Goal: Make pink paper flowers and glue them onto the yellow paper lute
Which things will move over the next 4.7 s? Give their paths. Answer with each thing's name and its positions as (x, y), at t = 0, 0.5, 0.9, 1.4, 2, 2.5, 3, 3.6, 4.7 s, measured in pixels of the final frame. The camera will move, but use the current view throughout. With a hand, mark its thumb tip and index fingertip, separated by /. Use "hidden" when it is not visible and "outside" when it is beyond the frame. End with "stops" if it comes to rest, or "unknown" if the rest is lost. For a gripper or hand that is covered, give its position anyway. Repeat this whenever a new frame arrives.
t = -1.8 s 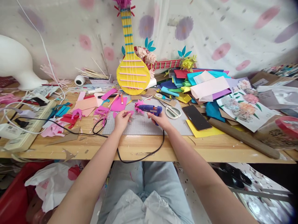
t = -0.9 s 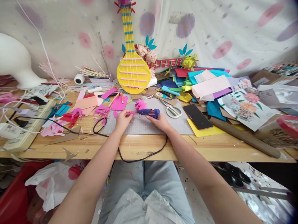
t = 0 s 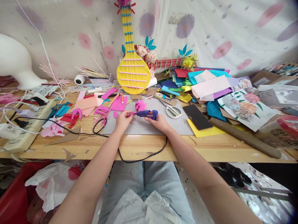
blue hot glue gun: (149, 114) (162, 105) (165, 102) (162, 102) (164, 102) (167, 102) stops
pink paper flower: (141, 106) (141, 106) (141, 106) (141, 106) (144, 106) (142, 105) (143, 109) (142, 113) (142, 113)
pink paper petal: (131, 114) (131, 113) (127, 99) (134, 98) (144, 100) (144, 98) (147, 102) (143, 108) hidden
left hand: (135, 115)/(134, 113) (134, 114)/(131, 112) (131, 103)/(129, 103) (138, 100)/(137, 100) (143, 105)/(144, 106) (139, 101)/(136, 93) (144, 107)/(144, 104) (144, 110)/(146, 108) (142, 113)/(146, 106)
right hand: (145, 118)/(145, 118) (158, 107)/(158, 113) (159, 102)/(160, 107) (157, 104)/(159, 108) (151, 101)/(148, 100) (147, 99)/(147, 100) (150, 101)/(151, 102) (145, 109)/(146, 106) (145, 111)/(145, 105)

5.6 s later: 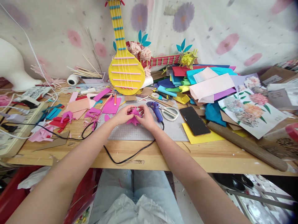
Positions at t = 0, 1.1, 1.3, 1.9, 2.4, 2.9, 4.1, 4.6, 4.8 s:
pink paper flower: (134, 116) (130, 111) (130, 111) (130, 111) (130, 111) (128, 112) stops
pink paper petal: (107, 118) (107, 118) (107, 118) (108, 120) (107, 120) (112, 119) (119, 125) stops
pink paper petal: hidden hidden hidden hidden hidden hidden (112, 111) (118, 118) (118, 118)
left hand: (135, 116)/(137, 109) (110, 104)/(108, 106) (108, 116)/(105, 115) (108, 119)/(107, 120) (109, 117)/(107, 118) (114, 117)/(111, 119) (114, 112)/(111, 109) (121, 118)/(117, 115) (121, 118)/(117, 114)
right hand: (136, 116)/(137, 108) (150, 110)/(155, 106) (150, 111)/(154, 108) (151, 112)/(155, 110) (151, 111)/(156, 106) (125, 114)/(130, 111) (130, 114)/(132, 115) (151, 112)/(154, 112) (147, 112)/(149, 113)

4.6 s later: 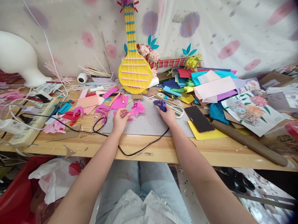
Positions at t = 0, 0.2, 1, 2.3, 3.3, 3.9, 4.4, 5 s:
blue hot glue gun: (161, 105) (159, 104) (147, 114) (146, 114) (145, 114) (146, 114) (162, 105) (162, 107)
right hand: (158, 109)/(160, 109) (156, 108)/(157, 110) (144, 119)/(145, 115) (144, 119)/(146, 116) (142, 118)/(144, 115) (143, 118)/(145, 114) (157, 107)/(161, 108) (135, 115)/(131, 112)

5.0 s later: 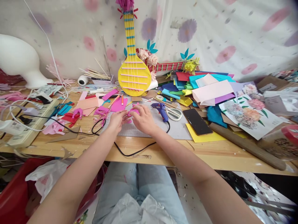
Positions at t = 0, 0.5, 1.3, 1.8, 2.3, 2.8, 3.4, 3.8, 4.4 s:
pink paper petal: (128, 114) (124, 103) (130, 107) (133, 107) (134, 107) hidden hidden hidden hidden
left hand: (128, 112)/(127, 111) (124, 104)/(123, 104) (136, 111)/(130, 107) (135, 111)/(129, 106) (136, 110)/(132, 106) (133, 109)/(131, 105) (135, 110)/(131, 105) stops
right hand: (134, 117)/(130, 114) (135, 110)/(137, 110) (150, 114)/(149, 110) (146, 118)/(141, 116) (146, 119)/(140, 117) (142, 119)/(137, 113) (141, 119)/(137, 111) stops

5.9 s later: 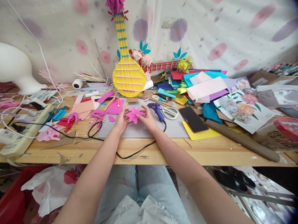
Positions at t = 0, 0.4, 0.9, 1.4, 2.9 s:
pink paper flower: (134, 115) (134, 109) (138, 112) (137, 118) (139, 117)
pink paper petal: (125, 123) (125, 123) (125, 123) (125, 123) (120, 105)
left hand: (124, 106)/(130, 109) (121, 109)/(129, 110) (121, 108)/(130, 110) (117, 109)/(118, 110) (123, 116)/(124, 103)
right hand: (136, 115)/(141, 105) (139, 108)/(145, 99) (141, 111)/(144, 106) (143, 114)/(143, 111) (145, 115)/(141, 111)

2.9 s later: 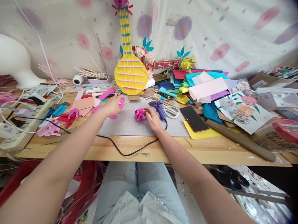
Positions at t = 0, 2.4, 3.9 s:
blue hot glue gun: (158, 108) (146, 111) (147, 110)
pink paper flower: (140, 114) (128, 113) (129, 113)
left hand: (124, 113)/(125, 101) (122, 106)/(128, 107) (121, 106)/(127, 105)
right hand: (147, 113)/(143, 110) (142, 115)/(147, 119) (143, 114)/(146, 117)

